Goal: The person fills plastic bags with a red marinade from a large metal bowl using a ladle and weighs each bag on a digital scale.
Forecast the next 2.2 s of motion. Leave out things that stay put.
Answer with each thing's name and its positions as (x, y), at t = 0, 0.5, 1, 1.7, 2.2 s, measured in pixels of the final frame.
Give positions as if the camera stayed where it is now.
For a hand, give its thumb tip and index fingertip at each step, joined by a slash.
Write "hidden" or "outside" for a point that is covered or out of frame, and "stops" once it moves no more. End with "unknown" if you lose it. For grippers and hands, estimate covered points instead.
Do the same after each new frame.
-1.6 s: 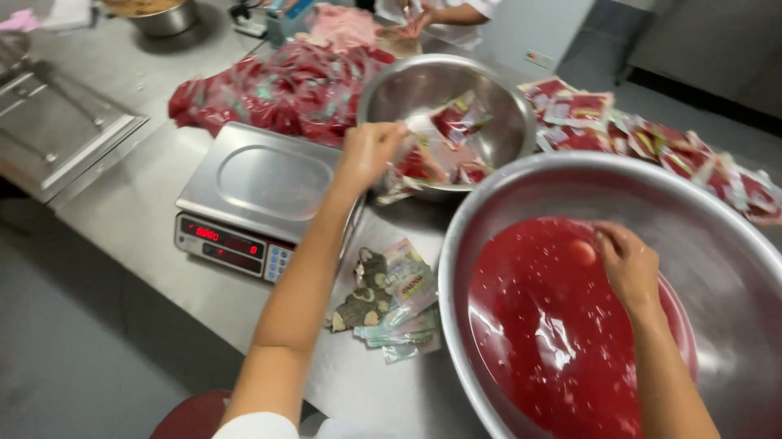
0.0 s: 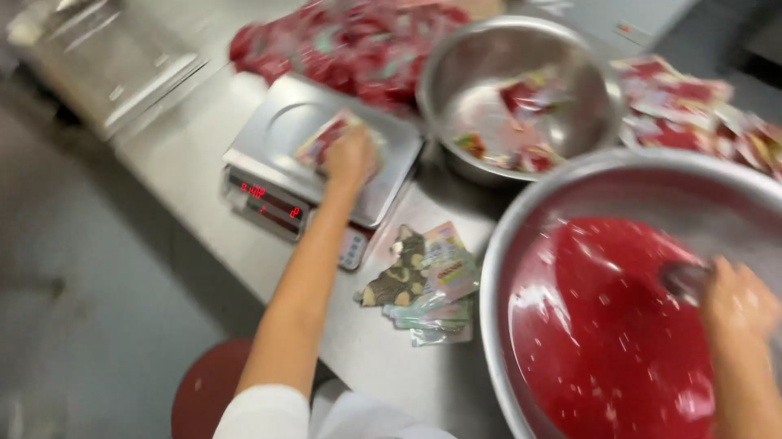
printed plastic pouch of red marinade: (336, 143) (534, 161) (596, 225) (568, 240) (576, 264)
small metal ladle cup: (684, 282) (572, 261) (563, 264) (613, 266) (658, 255)
left hand: (351, 133)/(353, 135) (549, 122)/(548, 116) (625, 189)/(620, 189) (588, 204)/(583, 210) (610, 225)/(577, 242)
right hand: (712, 277)/(707, 276) (587, 277)/(592, 269) (581, 278)/(582, 273) (638, 281)/(635, 275) (706, 268)/(694, 261)

